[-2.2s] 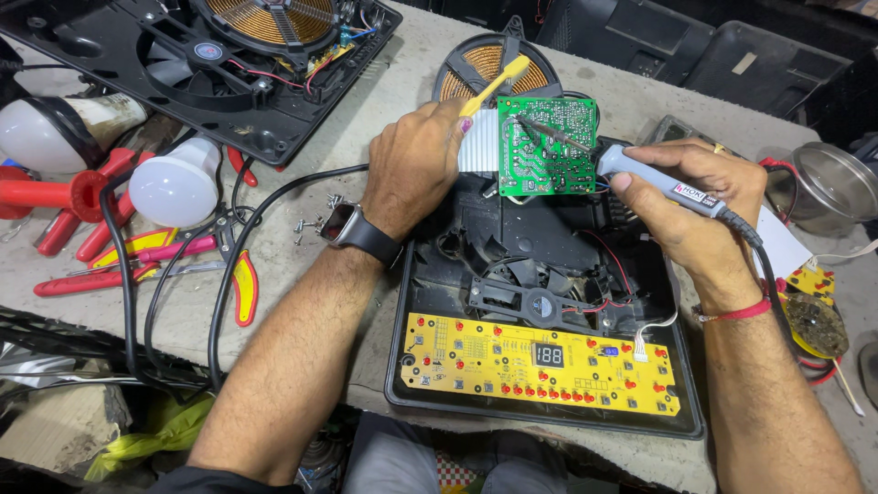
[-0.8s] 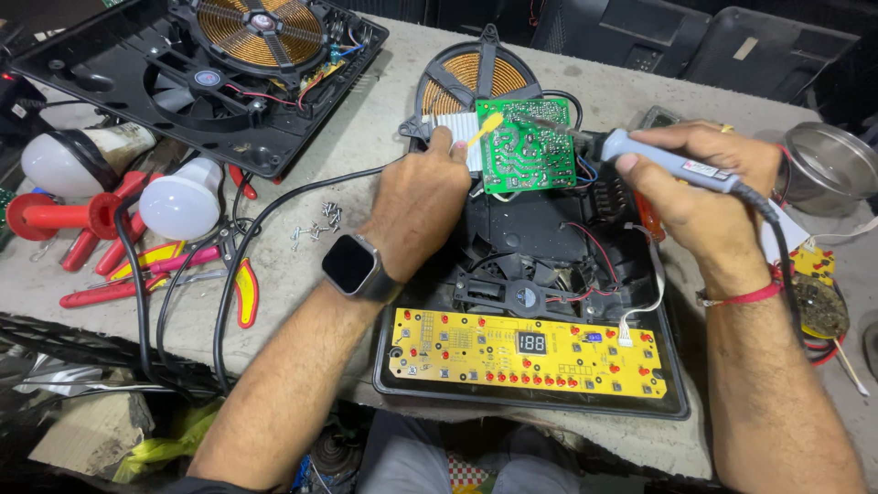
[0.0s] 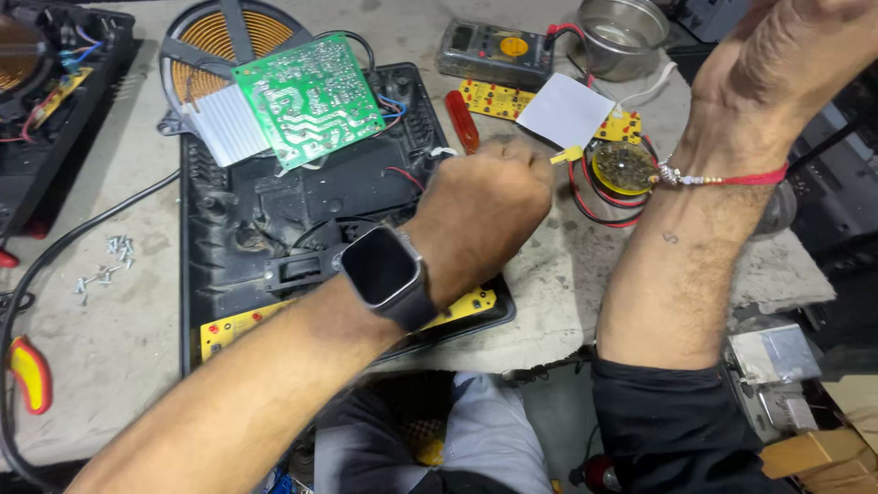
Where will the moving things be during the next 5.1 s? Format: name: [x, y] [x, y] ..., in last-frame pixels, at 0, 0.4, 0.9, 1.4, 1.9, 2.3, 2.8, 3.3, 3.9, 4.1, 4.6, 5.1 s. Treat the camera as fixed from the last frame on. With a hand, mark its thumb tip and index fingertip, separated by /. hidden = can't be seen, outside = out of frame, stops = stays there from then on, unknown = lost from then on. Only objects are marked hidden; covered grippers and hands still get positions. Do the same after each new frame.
grey soldering iron: [714, 58] outside [738, 152] [597, 15] [410, 142] [416, 140] [426, 150] [421, 155] [419, 158] [430, 153] [438, 149] [462, 122]
yellow toothbrush: [557, 159] [539, 184] [539, 184] [539, 184] hidden hidden hidden hidden hidden hidden hidden hidden
green circuit board with heatsink: [299, 104] [299, 104] [299, 104] [287, 97] [284, 95] [279, 95] [286, 99] [297, 105] [308, 106] [310, 109] [320, 108] [325, 110]
left hand: [524, 194]/[525, 179] [525, 153]/[553, 129] [213, 62]/[192, 19] [259, 133]/[225, 87] [261, 139]/[221, 96] [261, 136]/[216, 91] [247, 101]/[243, 68] [257, 108]/[263, 101] [269, 97]/[271, 105] [267, 102]/[266, 106] [279, 100]/[286, 90] [281, 103]/[288, 96]

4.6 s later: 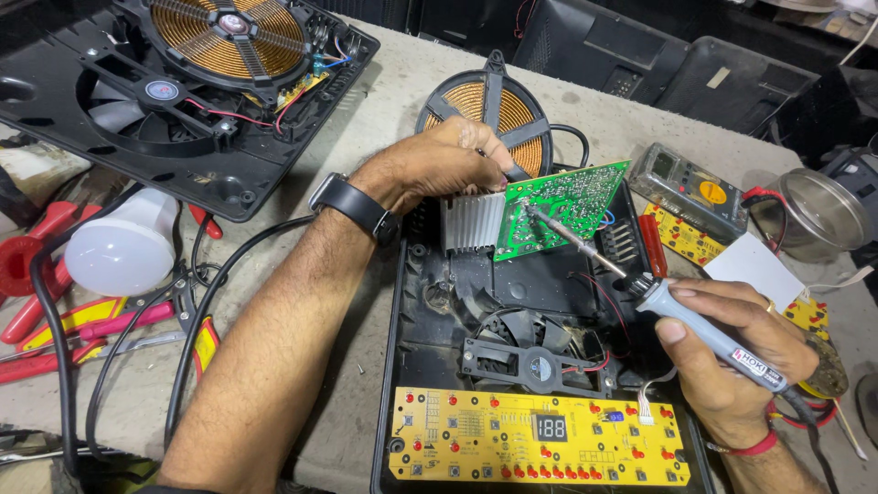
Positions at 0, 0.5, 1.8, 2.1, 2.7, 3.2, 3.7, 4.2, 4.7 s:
grey soldering iron: [658, 299] [683, 277] [678, 264] [679, 264] [667, 277] [655, 284] [678, 282] stops
left hand: [504, 184]/[509, 175] [500, 185]/[505, 178] [503, 192]/[508, 195] [504, 194]/[509, 194] [508, 192]/[512, 190] [507, 189]/[514, 185] [512, 171]/[500, 196] [514, 163]/[482, 190] [520, 166]/[501, 189]
right hand: [671, 316]/[684, 302] [717, 291]/[694, 293] [714, 258]/[682, 256] [715, 264]/[683, 264] [701, 286]/[677, 284] [679, 297]/[660, 285] [711, 299]/[686, 284] stops

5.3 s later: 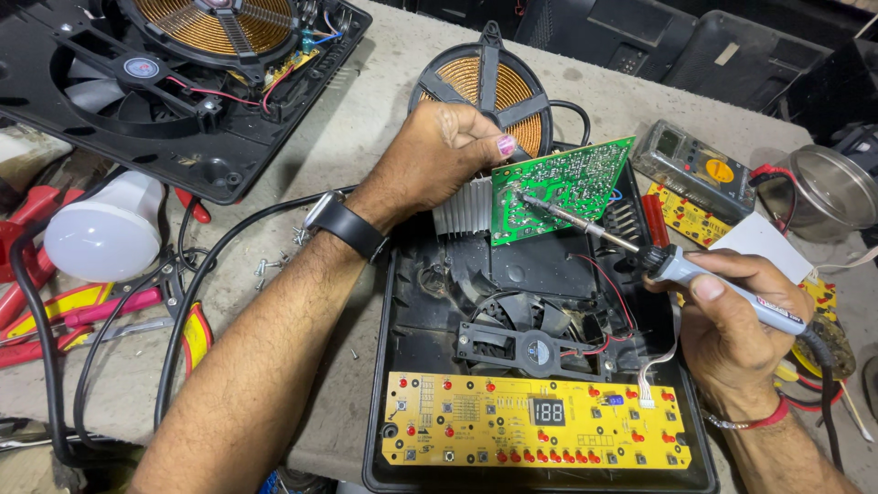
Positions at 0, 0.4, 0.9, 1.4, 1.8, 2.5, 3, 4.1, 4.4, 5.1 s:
grey soldering iron: [676, 268] [673, 267] [654, 276] [647, 269] [663, 282] [673, 271] [669, 272] [654, 283] [652, 288] [758, 281]
left hand: [508, 147]/[501, 154] [508, 146]/[501, 153] [500, 140]/[502, 143] [505, 145]/[488, 171] [516, 155]/[501, 183] [510, 151]/[509, 170] [510, 151]/[508, 171] [503, 154]/[506, 172] [506, 161]/[497, 182] [497, 131]/[503, 137]
right hand: [708, 287]/[688, 272] [703, 285]/[685, 271] [659, 296]/[672, 279] [654, 293]/[664, 270] [686, 298]/[683, 279] [691, 292]/[689, 275] [685, 296]/[688, 276] [657, 301]/[672, 284] [653, 303]/[670, 283] [766, 307]/[777, 289]

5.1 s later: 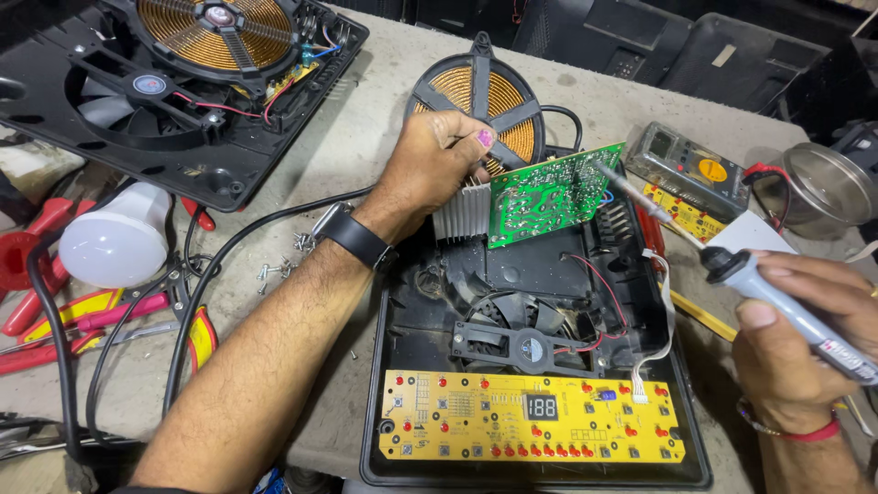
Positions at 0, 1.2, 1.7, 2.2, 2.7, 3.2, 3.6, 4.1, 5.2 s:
grey soldering iron: [748, 277] outside outside outside outside [702, 264] [645, 272] [632, 258] [637, 259]
green circuit board with heatsink: [542, 196] [721, 349] [721, 349] [721, 349] [635, 308] [544, 177] [519, 161] stops
small black transistor: hidden [564, 277] [641, 316] [682, 348] [714, 374] hidden hidden hidden hidden
left hand: [490, 137]/[497, 142] [545, 288]/[559, 257] [632, 314]/[645, 299] [705, 347]/[730, 347] [493, 318]/[493, 247] [457, 148]/[467, 135] [460, 158]/[472, 127] stops
right hand: [755, 303]/[767, 285] outside outside outside outside [709, 285]/[726, 272] [650, 284]/[666, 272] [637, 278]/[656, 253] [643, 277]/[659, 256]

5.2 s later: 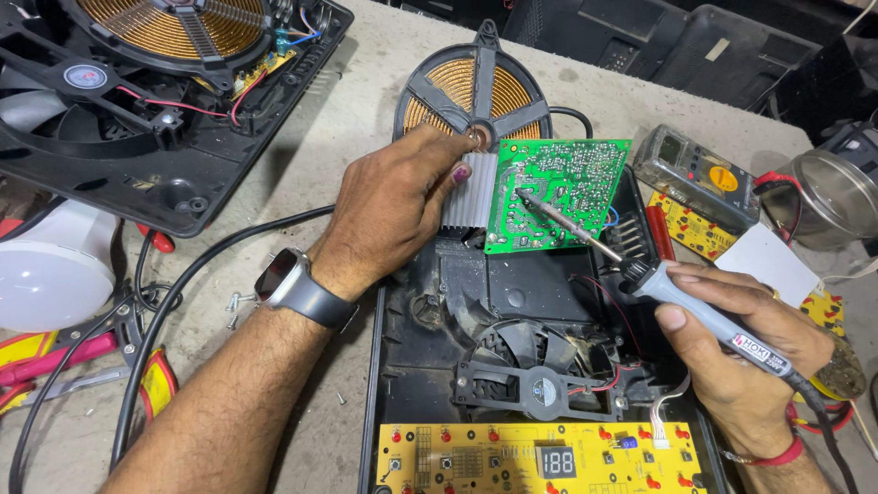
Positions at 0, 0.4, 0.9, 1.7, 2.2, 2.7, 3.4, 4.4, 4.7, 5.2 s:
grey soldering iron: [658, 285] [659, 284] [656, 279] [664, 278] [662, 274] [659, 275] [661, 274] [661, 278] [660, 277] [679, 288]
right hand: [666, 306]/[684, 284] [668, 305]/[685, 282] [665, 302]/[681, 284] [670, 301]/[685, 279] [670, 298]/[685, 279] [666, 301]/[683, 279] [671, 299]/[686, 278] [670, 302]/[685, 281] [670, 301]/[686, 282] [693, 308]/[705, 283]

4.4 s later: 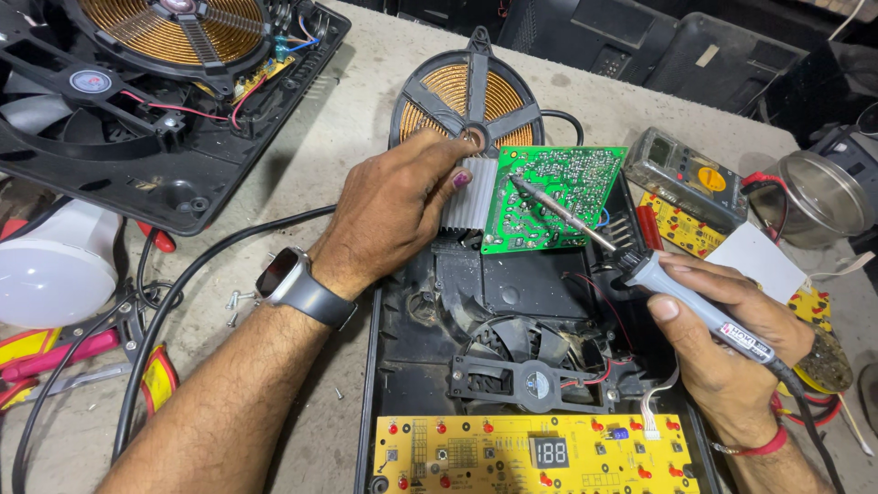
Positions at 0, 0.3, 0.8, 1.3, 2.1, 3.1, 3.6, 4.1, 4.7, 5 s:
grey soldering iron: [650, 274] [649, 274] [667, 283] [654, 287] [653, 282] [652, 277] [656, 275] [657, 274] [653, 285] [642, 296]
right hand: [659, 297]/[674, 278] [660, 296]/[675, 278] [681, 303]/[693, 279] [666, 307]/[680, 287] [661, 304]/[675, 285] [664, 299]/[674, 280] [669, 296]/[676, 281] [672, 297]/[678, 281] [661, 309]/[680, 285] [648, 319]/[675, 296]

